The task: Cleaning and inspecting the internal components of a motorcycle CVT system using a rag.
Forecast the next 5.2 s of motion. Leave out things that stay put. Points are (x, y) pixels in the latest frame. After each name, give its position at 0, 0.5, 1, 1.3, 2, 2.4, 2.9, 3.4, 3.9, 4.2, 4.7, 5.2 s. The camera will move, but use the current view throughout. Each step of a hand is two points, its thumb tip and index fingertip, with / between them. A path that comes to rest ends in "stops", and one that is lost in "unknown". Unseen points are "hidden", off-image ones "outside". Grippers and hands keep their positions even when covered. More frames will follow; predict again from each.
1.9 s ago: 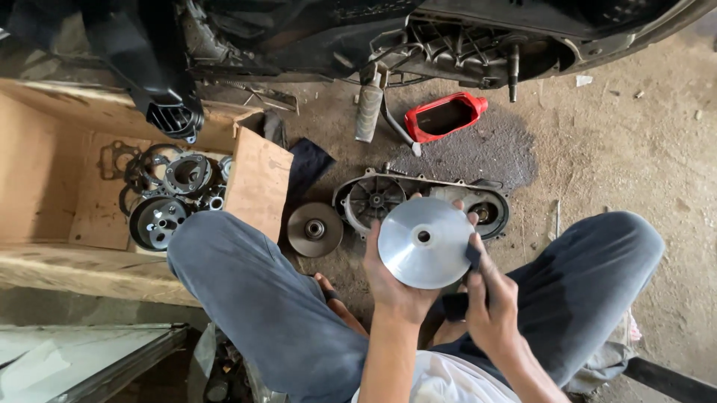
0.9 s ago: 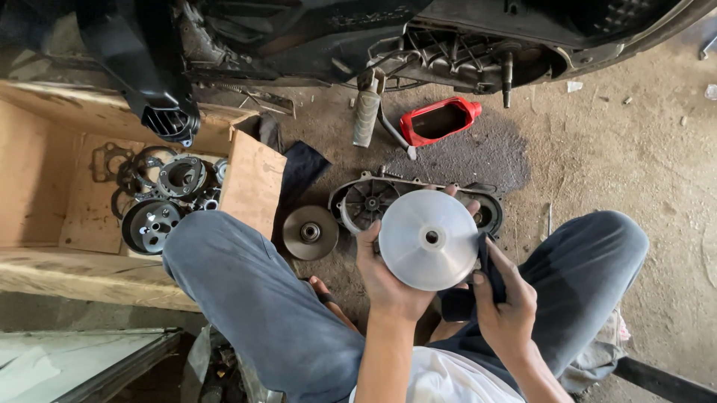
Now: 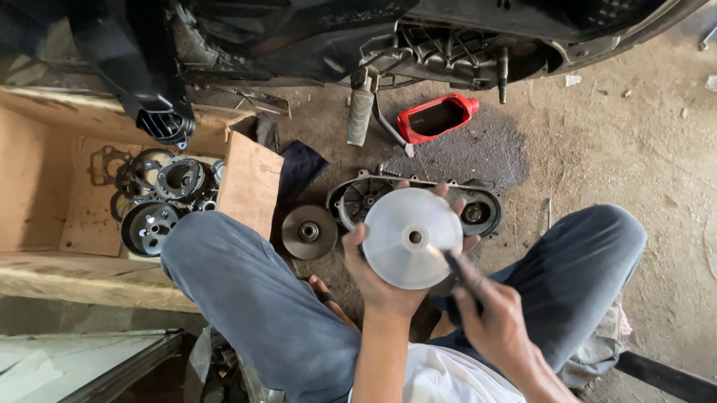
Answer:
small dark rag: (457, 282) (450, 298) (463, 276) (462, 281) (460, 272) (454, 272) (464, 256) (467, 259) (448, 285) (449, 277) (448, 271) (432, 283)
left hand: (362, 229)/(406, 182) (360, 229)/(416, 182) (359, 241)/(406, 186) (362, 228)/(406, 188) (357, 234)/(397, 184) (356, 235)/(398, 181) (366, 233)/(408, 169) (375, 220)/(430, 180) (366, 211)/(424, 177) (366, 220)/(418, 181) (356, 233)/(412, 190) (351, 236)/(404, 192)
right hand: (460, 290)/(456, 252) (448, 304)/(442, 265) (457, 296)/(455, 257) (459, 293)/(455, 259) (460, 289)/(455, 252) (450, 289)/(445, 254) (466, 262)/(459, 230) (473, 269)/(460, 237) (455, 292)/(432, 256) (455, 280)/(439, 244) (450, 273)/(433, 238) (430, 282)/(413, 246)

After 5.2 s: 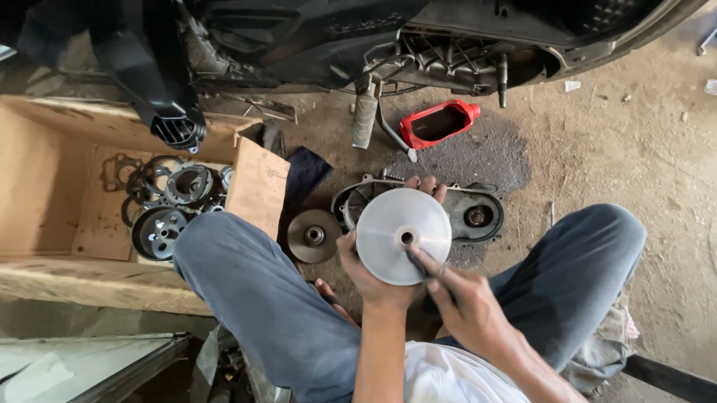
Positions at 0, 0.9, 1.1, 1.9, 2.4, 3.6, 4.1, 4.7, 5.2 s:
silver CVT pulley disc: (403, 236) (416, 239) (419, 242) (426, 241) (425, 236) (417, 240) (409, 235) stops
small dark rag: (434, 282) (450, 282) (471, 267) (472, 266) (467, 279) (465, 250) (442, 297) (446, 272) (433, 293)
left hand: (353, 236)/(405, 192) (366, 222)/(425, 185) (370, 222)/(427, 185) (378, 227)/(415, 180) (378, 216)/(417, 177) (371, 217)/(423, 187) (360, 221)/(412, 184) (359, 225)/(403, 182) (362, 230)/(403, 182)
right hand: (432, 281)/(414, 245) (454, 289)/(439, 249) (460, 277)/(457, 235) (454, 287)/(458, 242) (469, 282)/(452, 244) (468, 260)/(452, 225) (442, 298)/(427, 261) (445, 286)/(437, 249) (437, 294)/(431, 259)

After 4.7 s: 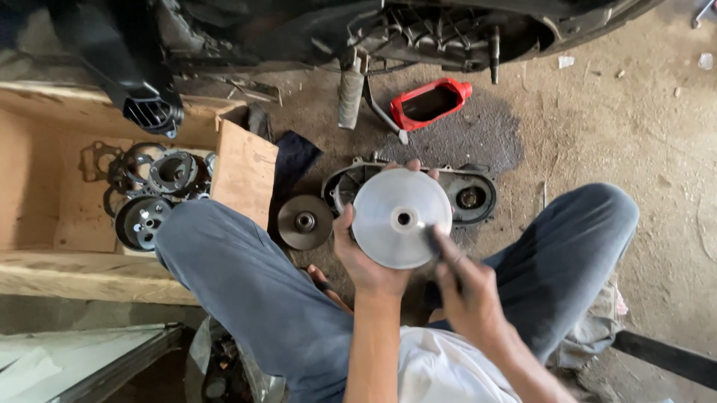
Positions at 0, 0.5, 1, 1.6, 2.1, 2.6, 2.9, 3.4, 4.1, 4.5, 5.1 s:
silver CVT pulley disc: (402, 218) (405, 218) (407, 218) (400, 218) (409, 222) (401, 232) (412, 242) (402, 247) (406, 233) (407, 243) (412, 221)
small dark rag: (441, 259) (428, 280) (437, 264) (421, 273) (438, 252) (431, 281) (452, 243) (446, 252) (447, 283) (456, 261) (495, 245)
left hand: (351, 213)/(396, 167) (355, 217)/(396, 167) (355, 215)/(396, 168) (349, 216)/(389, 172) (356, 214)/(407, 175) (357, 204)/(419, 178) (375, 199)/(425, 186) (365, 205)/(417, 195) (360, 209)/(424, 182) (367, 196)/(396, 196) (362, 200)/(391, 162)
right hand: (440, 273)/(432, 235) (432, 281)/(425, 246) (436, 268)/(432, 229) (416, 268)/(408, 228) (437, 260)/(426, 222) (429, 282)/(414, 245) (455, 254)/(435, 223) (446, 262)/(425, 237) (443, 289)/(421, 265) (455, 248)/(427, 228) (495, 247)/(491, 203)

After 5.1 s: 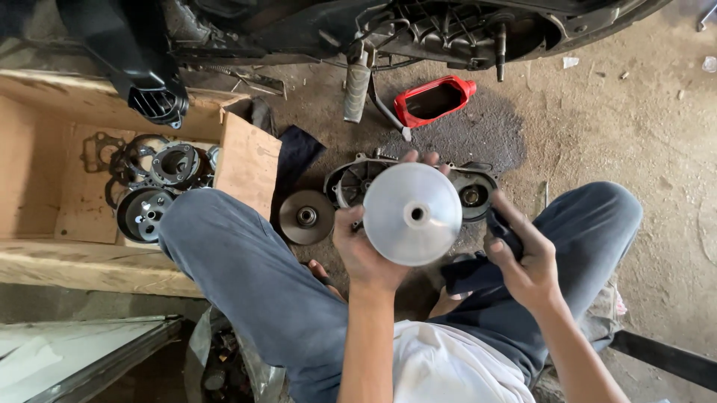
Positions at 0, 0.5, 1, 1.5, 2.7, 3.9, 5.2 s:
silver CVT pulley disc: (412, 214) (418, 210) (425, 206) (418, 217) (405, 214) (400, 214) (414, 213)
small dark rag: (495, 240) (481, 238) (483, 234) (462, 247) (446, 261) (447, 263) (444, 276)
left hand: (363, 191)/(392, 154) (355, 183)/(409, 150) (372, 184)/(403, 149) (366, 208)/(409, 156) (351, 210)/(388, 159) (346, 203)/(387, 155) (359, 209)/(400, 159)
right hand: (495, 242)/(493, 197) (488, 222)/(472, 194) (478, 225)/(479, 208) (464, 254)/(457, 218) (445, 268)/(437, 232) (446, 270)/(438, 235) (439, 272)/(423, 240)

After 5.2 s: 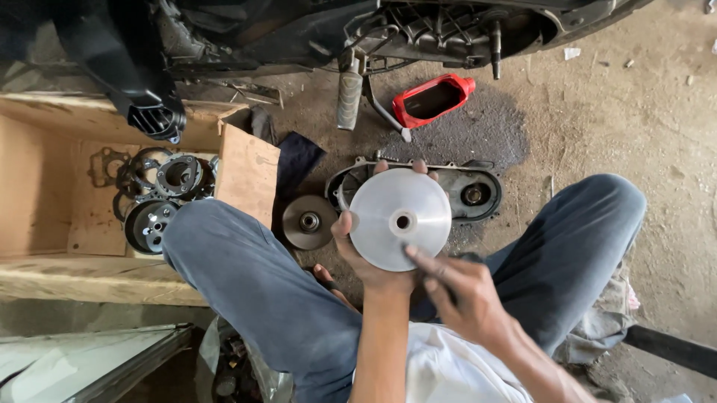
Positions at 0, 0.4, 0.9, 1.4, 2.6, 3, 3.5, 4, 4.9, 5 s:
silver CVT pulley disc: (400, 219) (398, 222) (397, 220) (407, 217) (409, 223) (400, 222) (379, 221) (386, 221) stops
small dark rag: (435, 280) (428, 277) (425, 284) (440, 281) (447, 260) (445, 238) (410, 283) (424, 266) (413, 254) (419, 244)
left hand: (345, 218)/(383, 167) (348, 221)/(385, 169) (344, 220)/(380, 167) (353, 211)/(397, 167) (357, 211)/(395, 172) (346, 218)/(387, 168) (329, 221)/(365, 170) (334, 221)/(366, 171) (337, 221)/(373, 169) (336, 222)/(373, 171)
right hand: (430, 276)/(411, 245) (428, 280)/(408, 244) (420, 279)/(404, 242) (433, 281)/(411, 253) (448, 262)/(435, 234) (445, 248)/(438, 219) (417, 292)/(404, 238) (432, 272)/(410, 225) (422, 263)/(403, 219) (423, 260)/(405, 216)

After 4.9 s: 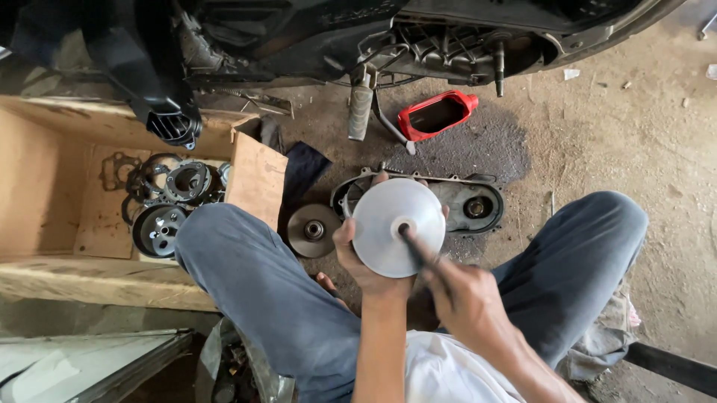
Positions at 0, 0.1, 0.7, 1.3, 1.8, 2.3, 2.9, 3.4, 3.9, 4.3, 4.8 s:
silver CVT pulley disc: (399, 227) (401, 230) (406, 231) (402, 226) (444, 232) (447, 232) (443, 247) (442, 263) (442, 252) (427, 229) (419, 227)
small dark rag: (423, 263) (430, 253) (429, 260) (421, 283) (486, 229) (493, 211) (525, 220) (496, 221) (485, 235) (462, 280) (459, 267)
left hand: (351, 227)/(387, 178) (350, 228)/(387, 180) (358, 227)/(393, 183) (351, 224)/(382, 178) (380, 213)/(404, 187) (397, 206)/(442, 173) (393, 203)/(423, 202) (408, 208)/(423, 217) (410, 198)/(438, 206) (385, 199)/(426, 183) (376, 192)/(395, 182)
right hand: (431, 272)/(415, 228) (432, 269)/(417, 225) (425, 270)/(417, 223) (425, 287)/(414, 245) (488, 228)/(483, 198) (500, 227)/(489, 189) (529, 220)/(506, 217) (494, 229)/(470, 209) (486, 244)/(454, 217) (468, 280)/(429, 252) (460, 270)/(443, 239)

